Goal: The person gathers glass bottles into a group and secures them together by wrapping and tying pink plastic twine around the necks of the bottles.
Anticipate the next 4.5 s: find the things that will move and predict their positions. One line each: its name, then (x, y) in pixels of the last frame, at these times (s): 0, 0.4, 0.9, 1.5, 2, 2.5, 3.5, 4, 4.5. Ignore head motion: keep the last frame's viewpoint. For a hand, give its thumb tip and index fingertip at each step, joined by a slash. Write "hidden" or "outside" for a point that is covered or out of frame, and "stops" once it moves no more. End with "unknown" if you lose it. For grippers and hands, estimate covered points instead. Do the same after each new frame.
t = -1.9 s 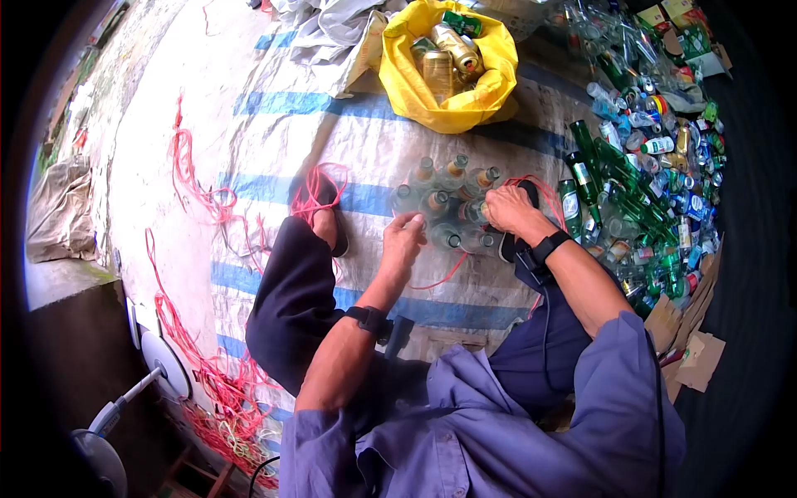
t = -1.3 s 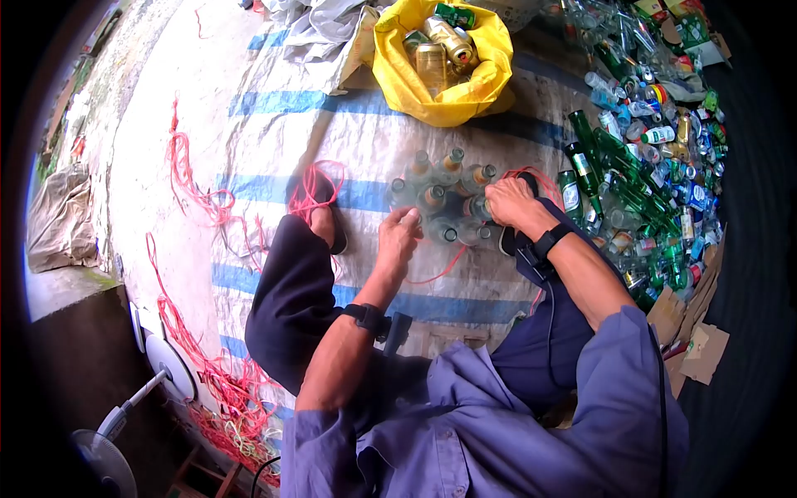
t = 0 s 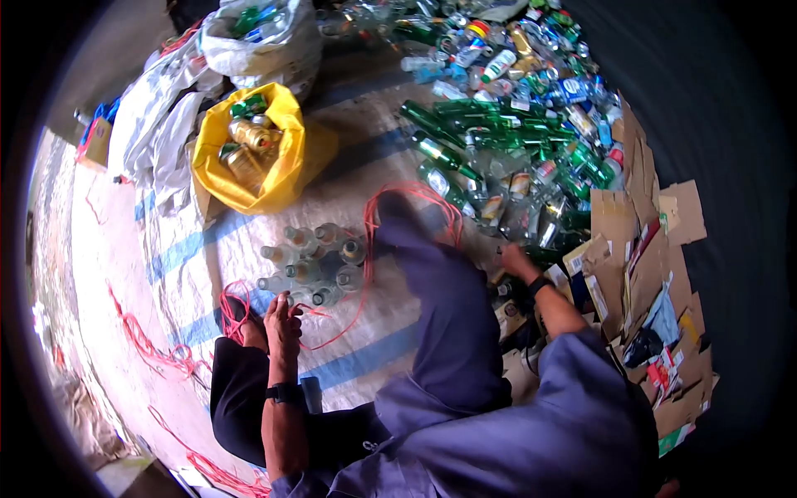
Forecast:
pink plastic twine: (357, 311) (364, 312) (369, 297) (369, 294) (371, 292) (356, 306) (347, 319) (345, 324) (341, 327)
clear glass bottle with gold label: hidden hidden hidden (491, 209) (473, 247) hidden hidden (466, 176) (296, 262)
left hand: (281, 293)/(290, 289) (282, 292)/(292, 290) (285, 291)/(294, 287) (295, 296)/(294, 281) (304, 294)/(297, 277) (284, 286)/(290, 284) (280, 287)/(289, 286) stops
right hand: (493, 256)/(500, 251) (484, 290)/(484, 288) (482, 234)/(486, 219) (475, 232)/(481, 220) (451, 269)/(454, 259) (451, 274)/(454, 274) (477, 255)/(490, 258) (473, 164)/(479, 163) (290, 256)/(292, 243)

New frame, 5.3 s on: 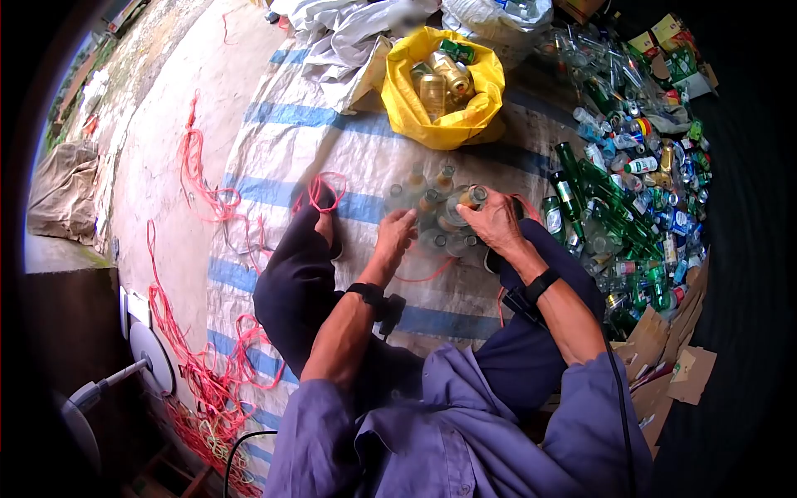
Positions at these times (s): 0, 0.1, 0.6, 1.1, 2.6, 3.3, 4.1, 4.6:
pink plastic twine: (438, 271) (437, 272) (437, 271) (434, 271) (436, 271) (445, 276) (418, 267) (402, 246)
clear glass bottle with gold label: (463, 204) (463, 205) (458, 208) (454, 214) hidden hidden (452, 216) (452, 216)
left hand: (414, 206)/(415, 211) (413, 206)/(415, 211) (413, 207)/(414, 212) (413, 205)/(416, 209) (418, 216)/(407, 207) (429, 268)/(422, 269) (435, 305)/(435, 303) (394, 260)/(408, 248)
right hand: (462, 203)/(469, 197) (460, 203)/(469, 198) (464, 203)/(483, 197) (461, 208)/(477, 206) (444, 210)/(458, 177) (447, 211)/(452, 212) (426, 267)/(427, 272) (407, 251)/(410, 264)

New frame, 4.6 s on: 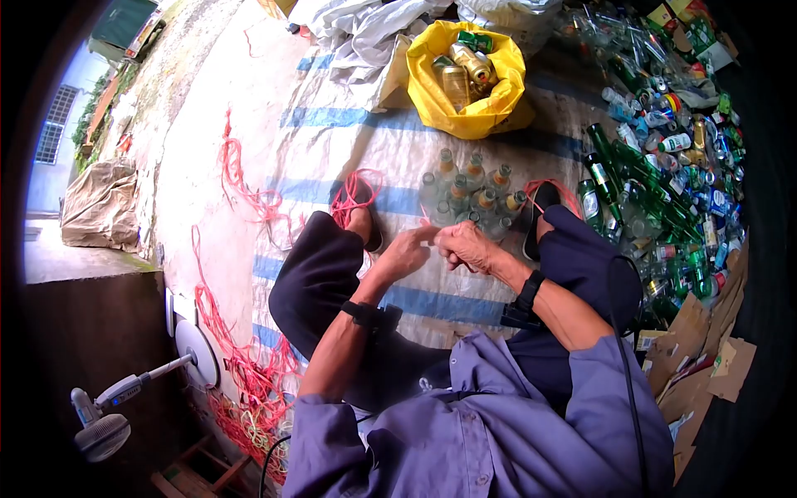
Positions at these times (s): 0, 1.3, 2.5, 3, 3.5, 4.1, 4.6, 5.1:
pink plastic twine: (432, 232) (446, 221) (461, 248) (445, 260) (438, 245) (431, 248) (432, 258) (454, 266)
left hand: (425, 246)/(439, 234) (437, 214)/(441, 196) (454, 204)/(445, 199) (448, 229)/(434, 216) (402, 208)/(399, 201) (418, 191)/(417, 181) (433, 209)/(435, 203) (458, 212)/(460, 211)
right hand: (436, 236)/(440, 248) (454, 237)/(455, 246) (476, 286)/(478, 297) (450, 298)/(448, 306) (450, 287)/(455, 297) (452, 276)/(453, 271) (448, 280)/(444, 282) (477, 260)/(473, 274)

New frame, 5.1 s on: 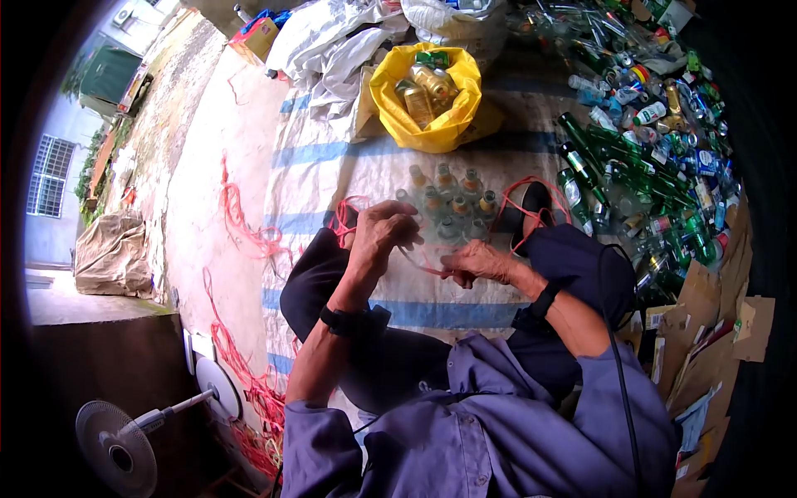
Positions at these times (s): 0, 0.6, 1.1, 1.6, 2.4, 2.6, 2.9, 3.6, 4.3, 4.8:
pink plastic twine: (421, 266) (461, 274) (485, 260) (524, 205) (490, 181) (486, 175) (480, 171) (458, 171) (438, 233) (432, 232)
left hand: (410, 216)/(415, 215) (464, 245)/(475, 238) (469, 238)/(477, 224) (512, 208)/(505, 220) (459, 127)/(465, 137) (453, 124)/(455, 120) (453, 132)/(456, 131) (418, 162)/(407, 167) (389, 227)/(386, 230) (402, 256)/(398, 254)
right hand: (443, 259)/(446, 274) (444, 250)/(441, 236) (502, 244)/(504, 247) (454, 240)/(450, 230) (506, 208)/(496, 216) (504, 202)/(494, 214) (500, 196)/(493, 211) (498, 196)/(489, 207) (495, 201)/(487, 210) (494, 219)/(485, 227)

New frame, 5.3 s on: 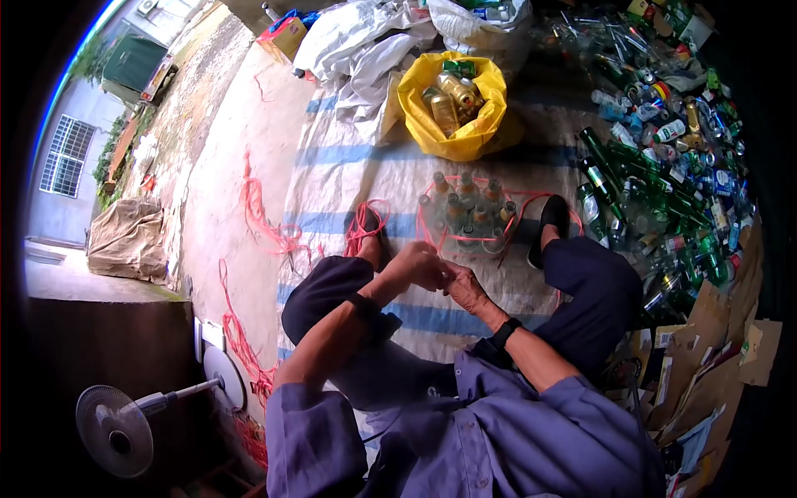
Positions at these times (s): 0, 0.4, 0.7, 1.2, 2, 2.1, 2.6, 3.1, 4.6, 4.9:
pink plastic twine: (442, 240) (429, 251) (442, 266) (480, 258) (438, 276) (438, 276) (439, 277) (448, 283) (433, 280) (437, 283)
left hand: (434, 276)/(435, 268) (424, 277)/(433, 272) (429, 287)/(427, 284) (436, 279)/(437, 275) (444, 298)/(449, 300) (446, 299)/(450, 301) (451, 296)/(458, 299) (440, 302)/(448, 300) (443, 300)/(450, 303) (443, 312)/(458, 316)
right hand: (442, 273)/(433, 264) (420, 330)/(420, 327) (451, 353)/(456, 350) (531, 299)/(538, 301) (472, 324)/(453, 308) (477, 313)/(457, 298) (460, 306)/(444, 301) (485, 316)/(481, 318) (457, 325)/(461, 329) (459, 297)/(463, 300)

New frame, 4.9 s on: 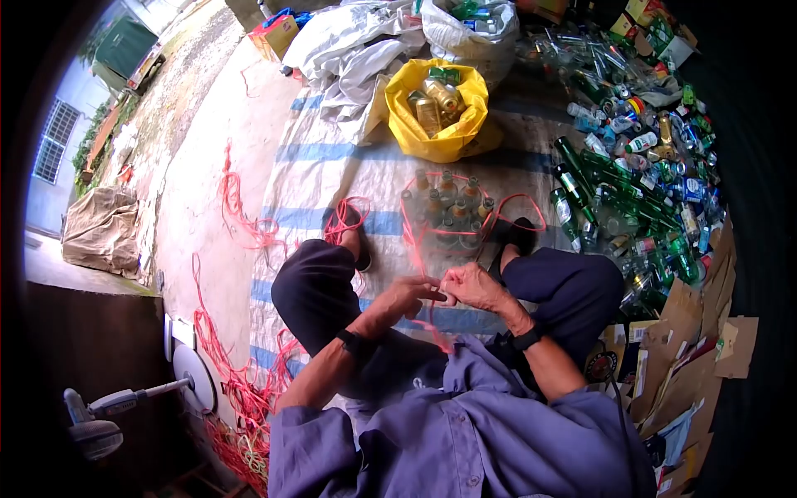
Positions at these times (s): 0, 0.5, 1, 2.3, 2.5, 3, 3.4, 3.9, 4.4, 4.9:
pink plastic twine: (421, 268) (425, 271) (438, 274) (428, 266) (434, 279) (472, 255) (484, 291) (490, 297) (439, 286) (417, 276)
left hand: (427, 296)/(441, 301) (431, 283)/(441, 290) (428, 287)/(422, 298) (430, 282)/(431, 291) (431, 284)/(430, 298) (435, 305)/(431, 305) (428, 314)/(427, 308) (436, 314)/(435, 309) (434, 319)/(433, 315) (424, 319)/(426, 310)
right hand: (443, 282)/(445, 286) (440, 255)/(441, 266) (445, 277)/(438, 279) (436, 287)/(439, 296) (453, 303)/(456, 301) (576, 242)/(580, 242) (653, 221)/(652, 220) (663, 243)/(665, 229) (491, 247)/(494, 239) (412, 241)/(403, 238)

